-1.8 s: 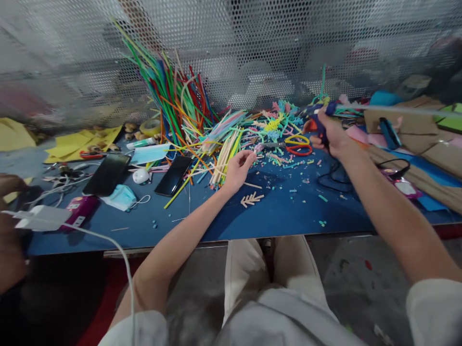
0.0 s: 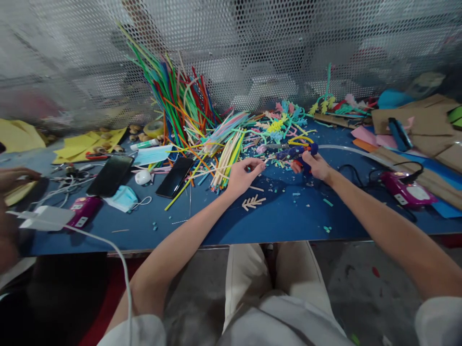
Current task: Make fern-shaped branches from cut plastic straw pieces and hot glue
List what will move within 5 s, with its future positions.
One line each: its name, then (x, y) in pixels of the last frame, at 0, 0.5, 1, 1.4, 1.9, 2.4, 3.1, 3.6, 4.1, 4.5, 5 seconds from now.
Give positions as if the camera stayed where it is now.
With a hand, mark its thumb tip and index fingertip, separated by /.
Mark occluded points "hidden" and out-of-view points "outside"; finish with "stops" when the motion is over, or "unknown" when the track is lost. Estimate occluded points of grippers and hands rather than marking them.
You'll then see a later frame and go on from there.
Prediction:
dark blue hot glue gun: (299, 152) (298, 152) (312, 145) (321, 140) (329, 141) stops
pale pink straw fern branch: (253, 203) (253, 203) (253, 203) (253, 203) (253, 203) (253, 203) (259, 179) (258, 171) (257, 167) (260, 169) (261, 171)
short pale pink straw piece: (266, 161) (265, 161) (265, 158) (264, 157) (270, 159) (275, 158) (275, 167) (272, 169) (271, 166) (271, 170) (271, 171)
left hand: (267, 163)/(264, 169) (266, 163)/(263, 169) (265, 161)/(263, 166) (266, 159)/(263, 165) (270, 162)/(269, 164) (255, 185)/(249, 187) (260, 187)/(255, 182) (256, 175)/(256, 173) (256, 172)/(254, 166) (259, 173)/(255, 175) (262, 174)/(258, 174)

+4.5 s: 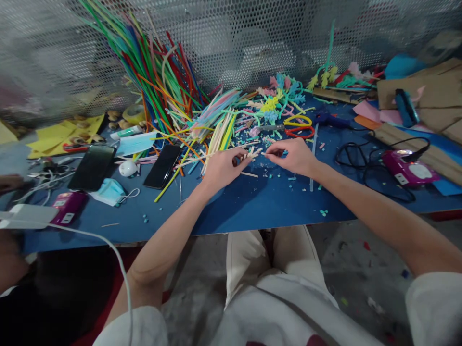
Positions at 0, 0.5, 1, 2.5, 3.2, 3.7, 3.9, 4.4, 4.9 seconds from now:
pale pink straw fern branch: (252, 154) (252, 156) (253, 159) (256, 165) (254, 161) (255, 150) (254, 150) (255, 154) (253, 157)
left hand: (251, 159)/(246, 161) (254, 160)/(250, 160) (253, 165)/(248, 155) (255, 167)/(249, 144) (253, 165)/(246, 142) (249, 156)/(244, 138) (251, 155)/(245, 138) (253, 159)/(251, 141) (242, 142)/(241, 144)
right hand: (267, 156)/(266, 159) (268, 158)/(266, 160) (272, 151)/(269, 153) (270, 162)/(268, 166) (270, 158)/(265, 158) (272, 144)/(270, 146) (267, 151)/(264, 152) (264, 152)/(266, 154) (265, 156)/(267, 159)

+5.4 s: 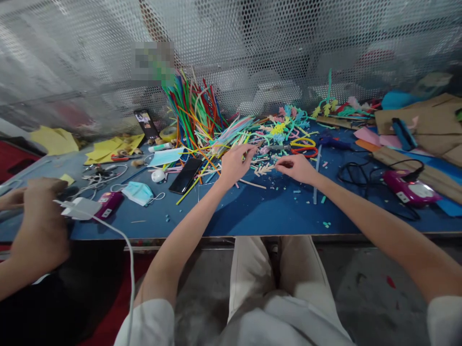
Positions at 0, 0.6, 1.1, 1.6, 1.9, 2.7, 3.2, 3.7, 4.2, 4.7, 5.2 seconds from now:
pale pink straw fern branch: (264, 169) (266, 168) (266, 169) (264, 167) (269, 157) (276, 156) (274, 160) (272, 160) (271, 160) (270, 159) (270, 168)
left hand: (254, 149)/(257, 151) (266, 169)/(263, 168) (266, 172)/(265, 171) (253, 157)/(252, 158) (250, 155)/(249, 156) (254, 159)/(259, 156) (259, 165)/(259, 153) (260, 162)/(262, 163) (260, 163)/(261, 164) (257, 161)/(259, 164) (257, 169)/(258, 173)
right hand: (274, 168)/(276, 171) (276, 167)/(276, 170) (275, 168)/(276, 171) (275, 166)/(277, 169) (280, 155)/(282, 157) (287, 156)/(289, 158) (285, 161)/(285, 163) (286, 161)/(285, 160) (284, 159)/(284, 162) (311, 134)/(309, 137) (301, 138)/(301, 146)

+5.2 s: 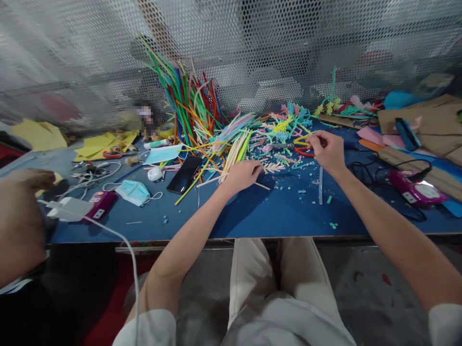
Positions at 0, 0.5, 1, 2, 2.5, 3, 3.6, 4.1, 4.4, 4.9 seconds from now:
long pale pink plastic straw: hidden hidden hidden hidden hidden hidden hidden (261, 160) (256, 163) (252, 150)
left hand: (260, 168)/(261, 172) (262, 169)/(262, 170) (259, 169)/(260, 171) (290, 182)/(306, 184) (315, 201)/(308, 181) (291, 180)/(293, 167) (255, 157)/(256, 156) (258, 162)/(256, 166) (254, 167)/(253, 165) (245, 154)/(246, 155)
right hand: (307, 136)/(306, 145) (294, 147)/(297, 149) (297, 143)/(301, 147) (298, 140)/(298, 138) (227, 154)/(232, 167) (265, 159)/(258, 143) (358, 96)/(368, 87) (311, 133)/(309, 138) (310, 142)/(311, 143) (310, 150)/(302, 139)

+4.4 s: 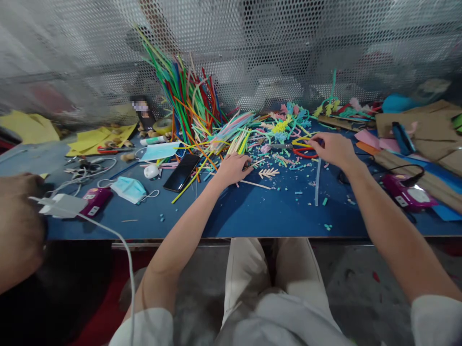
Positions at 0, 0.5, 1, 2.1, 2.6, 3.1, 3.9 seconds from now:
scissors with red and yellow handles: (297, 147) (297, 147) (298, 140) (288, 154) (282, 165) stops
long pale pink plastic straw: (254, 163) (250, 150) (253, 147) (256, 144) (257, 148) hidden hidden
left hand: (252, 167)/(251, 165) (244, 154)/(244, 155) (249, 152)/(249, 156) (252, 149)/(253, 150) (257, 151)/(256, 156) unknown
right hand: (309, 143)/(309, 144) (308, 152)/(301, 140) (306, 146)/(302, 136) (272, 170)/(290, 160) (266, 175)/(284, 169) (271, 166)/(288, 165) (276, 167)/(282, 164)

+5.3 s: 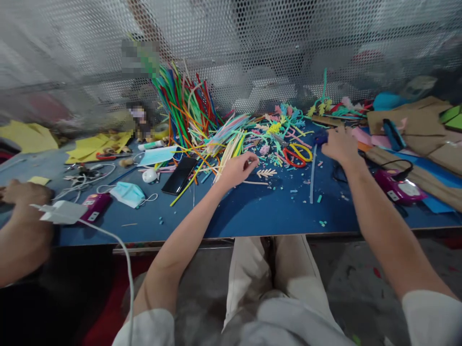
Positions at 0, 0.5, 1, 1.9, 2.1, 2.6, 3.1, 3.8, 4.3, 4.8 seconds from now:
dark blue hot glue gun: (323, 138) (321, 141) (314, 143) (287, 151) (287, 151) (289, 151) (289, 151) (298, 137) (318, 146) (323, 149)

